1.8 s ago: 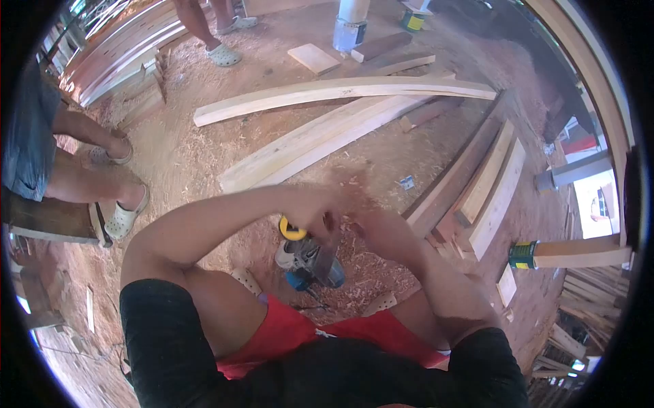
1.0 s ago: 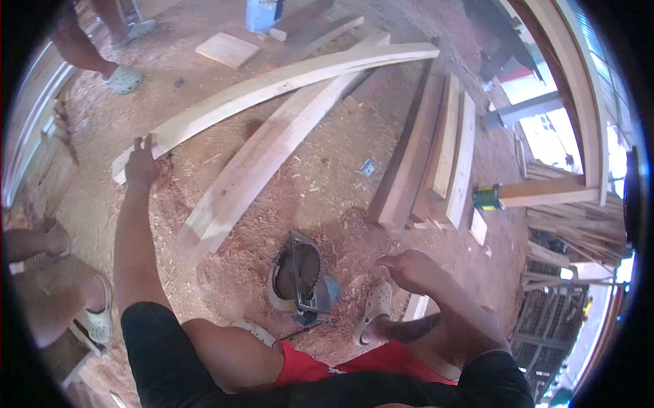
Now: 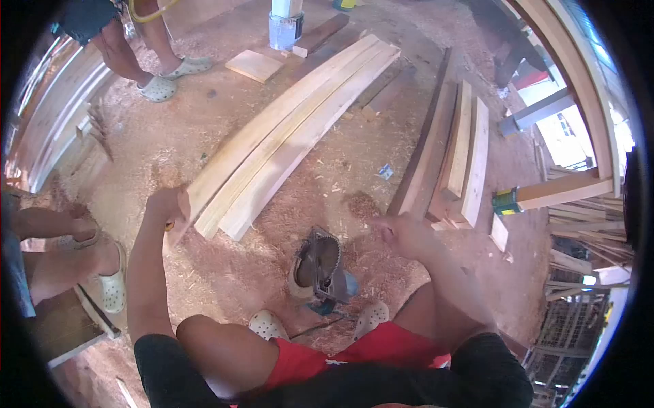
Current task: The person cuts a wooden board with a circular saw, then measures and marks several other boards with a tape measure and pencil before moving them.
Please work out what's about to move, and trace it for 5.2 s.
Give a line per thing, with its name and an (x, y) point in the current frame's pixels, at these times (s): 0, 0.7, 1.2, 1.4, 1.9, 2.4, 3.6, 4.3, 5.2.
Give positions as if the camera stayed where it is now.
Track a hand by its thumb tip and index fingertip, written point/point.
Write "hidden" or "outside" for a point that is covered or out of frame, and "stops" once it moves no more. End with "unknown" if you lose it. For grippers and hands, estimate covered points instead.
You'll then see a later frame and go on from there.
long pale yellow wooden board: (268, 120) (279, 113) stops
yellow and black tape measure: (170, 224) (330, 280) (324, 235) (342, 232) (359, 220) (351, 227) (324, 222) (327, 221) (326, 228)
left hand: (184, 225)/(175, 205) (366, 271)/(359, 233) (338, 194)/(322, 187) (340, 194)/(325, 194) (365, 196)/(354, 198) (360, 201)/(352, 199) (338, 233)/(327, 207) (340, 235)/(328, 205) (336, 241)/(322, 212)
right hand: (386, 233)/(373, 221) (367, 221)/(349, 203) (356, 234)/(349, 220) (351, 250)/(344, 226) (358, 231)/(360, 208) (359, 248)/(356, 213) (423, 228)/(424, 224) (419, 208)/(418, 203) (392, 210)/(375, 178)

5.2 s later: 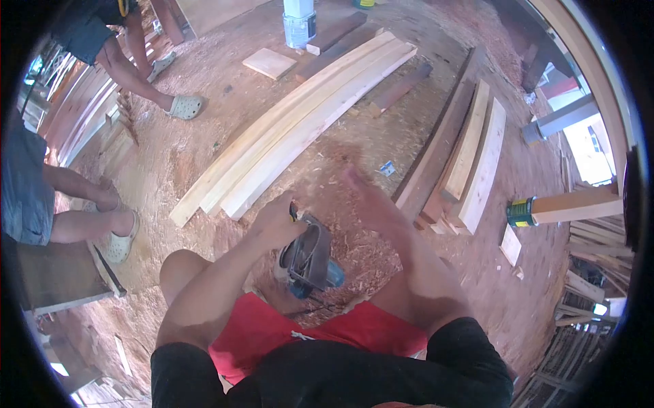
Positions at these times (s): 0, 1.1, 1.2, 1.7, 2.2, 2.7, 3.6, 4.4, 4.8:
yellow and black tape measure: (295, 212) (293, 213) (293, 213) (290, 212) (291, 212) (293, 212) (309, 230) (278, 253) (170, 235)
yellow pencil: hidden hidden hidden hidden hidden hidden (333, 219) (364, 203) (376, 197)
left hand: (302, 225)/(295, 197) (301, 226)/(292, 199) (300, 226)/(291, 199) (298, 224)/(291, 198) (297, 225)/(292, 197) (298, 228)/(293, 195) (316, 239)/(322, 186) (290, 229)/(283, 233) (176, 194)/(179, 210)
right hand: (365, 202)/(349, 169) (359, 196)/(344, 165) (359, 195)/(344, 166) (358, 197)/(338, 168) (356, 203)/(331, 177) (352, 202)/(330, 182) (313, 239)/(323, 231) (431, 170)/(428, 177) (366, 201)/(366, 197)

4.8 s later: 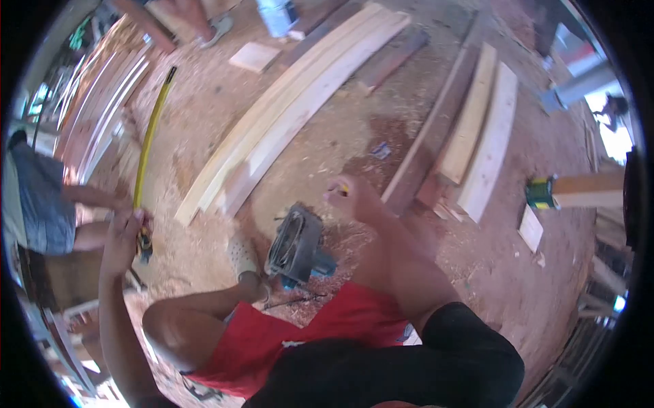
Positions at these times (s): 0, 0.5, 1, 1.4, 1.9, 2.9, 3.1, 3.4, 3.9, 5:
whitish planed wooden board: (288, 122) (288, 122) (288, 122) (290, 119) (243, 146) (354, 169) (345, 183) (326, 187) (361, 170) (361, 170)
yellow and black tape measure: (144, 245) (214, 245) (223, 221) (219, 226) (163, 280) (177, 266) (186, 243) (202, 246) (187, 259) (253, 291)
yellow pencil: (341, 191) (381, 218) (379, 239) (370, 240) hidden hidden hidden hidden hidden (345, 268)
left hand: (143, 213)/(151, 223) (214, 228)/(215, 221) (219, 194)/(229, 207) (218, 205)/(223, 209) (161, 261)/(164, 248) (170, 247)/(172, 245) (179, 223)/(177, 219) (200, 230)/(190, 222) (186, 244)/(179, 232) (257, 307)/(285, 250)
right hand: (329, 196)/(333, 190) (367, 222)/(368, 221) (367, 240)/(373, 236) (360, 241)/(366, 237) (313, 162)/(313, 171) (325, 179)/(333, 176) (341, 184)/(349, 182) (342, 181)/(345, 182) (351, 192)/(350, 198) (321, 278)/(332, 271)

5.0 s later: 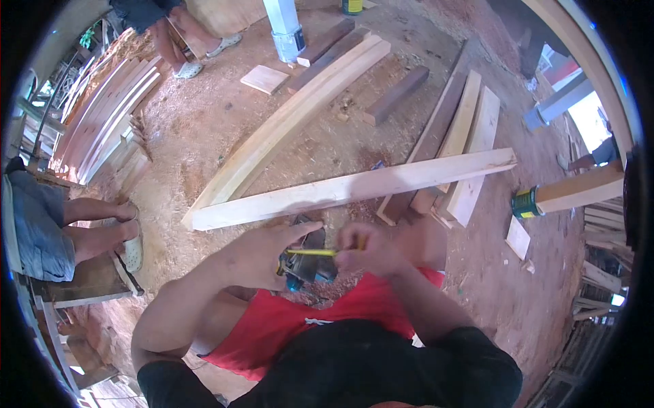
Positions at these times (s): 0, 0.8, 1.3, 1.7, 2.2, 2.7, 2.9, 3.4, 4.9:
yellow and black tape measure: (282, 265) (234, 243) (277, 245) (278, 242) (187, 226) (172, 240) (173, 243) (178, 240) (183, 236)
yellow pencil: (361, 245) hidden hidden hidden (403, 224) (396, 224) (393, 225) (386, 225) (387, 182)
left hand: (284, 281)/(312, 228) (258, 221)/(252, 233) (303, 221)/(293, 235) (302, 223)/(294, 232) (200, 207)/(197, 215) (182, 226)/(180, 231) (182, 228)/(179, 233) (184, 227)/(181, 232) (190, 224)/(188, 226)
right hand: (341, 254)/(350, 249) (443, 177)/(437, 183) (457, 171)/(450, 173) (435, 179)/(430, 188) (396, 223)/(400, 221) (383, 231)/(385, 224) (384, 232)/(388, 227) (379, 229)/(383, 223) (375, 185)/(375, 182)

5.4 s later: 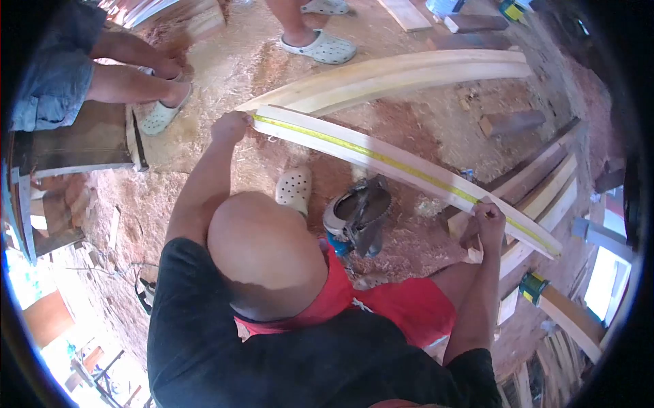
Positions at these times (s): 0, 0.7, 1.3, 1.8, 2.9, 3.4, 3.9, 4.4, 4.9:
yellow and black tape measure: (231, 131) (230, 124) (229, 125) (230, 124) (316, 255) (303, 228) (312, 245) (322, 231) (321, 218)
yellow pencil: (488, 213) (487, 215) (481, 211) (485, 212) (474, 235) (487, 197) (487, 197) (488, 198) (483, 206)
left hand: (246, 120)/(243, 120) (248, 118)/(243, 117) (248, 118)/(243, 116) (249, 117)/(243, 118) (357, 242)/(347, 243) (353, 224)/(328, 216) (350, 253)/(335, 242) (348, 262)/(348, 221) (350, 247)/(349, 201)
right hand: (478, 208)/(478, 209) (479, 211)/(480, 213) (473, 207)/(476, 209) (474, 210)/(476, 212) (468, 231)/(467, 224) (481, 193)/(481, 188) (481, 193)/(480, 188) (479, 196)/(479, 190) (476, 203)/(476, 197)

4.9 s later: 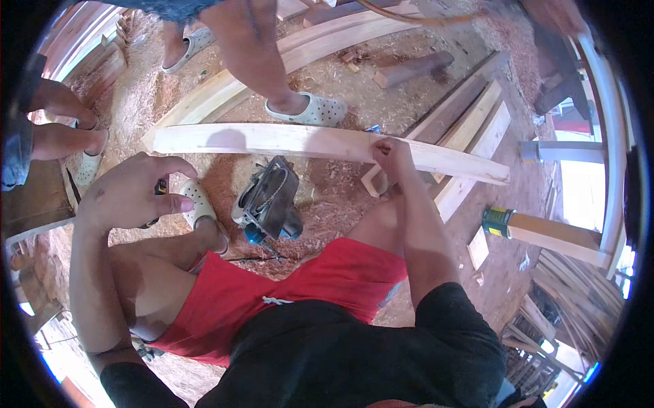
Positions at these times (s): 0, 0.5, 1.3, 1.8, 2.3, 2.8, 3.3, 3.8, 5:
whitish planed wooden board: (331, 143) (331, 143) (351, 147) (357, 147) (360, 146) (362, 146) (382, 148) (370, 148) (387, 149)
yellow and black tape measure: (159, 192) (131, 201) (188, 120) (194, 117) (194, 119) (187, 123) hidden hidden hidden
yellow pencil: (384, 150) (377, 165) hidden hidden hidden hidden hidden hidden hidden
left hand: (189, 211)/(186, 174) (159, 206)/(152, 175) (203, 147)/(208, 130) (200, 151)/(208, 135) (202, 147)/(216, 128) (201, 148)/(215, 124) (202, 151)/(213, 124) (204, 149)/(211, 124) (204, 158)/(210, 130)
right hand: (374, 149)/(373, 144) (371, 166)/(370, 162) (371, 219)/(365, 212) (322, 269)/(319, 254) (294, 288)/(296, 278) (302, 288)/(302, 277) (298, 303)/(292, 286) (298, 293)/(292, 279) (305, 290)/(303, 282)

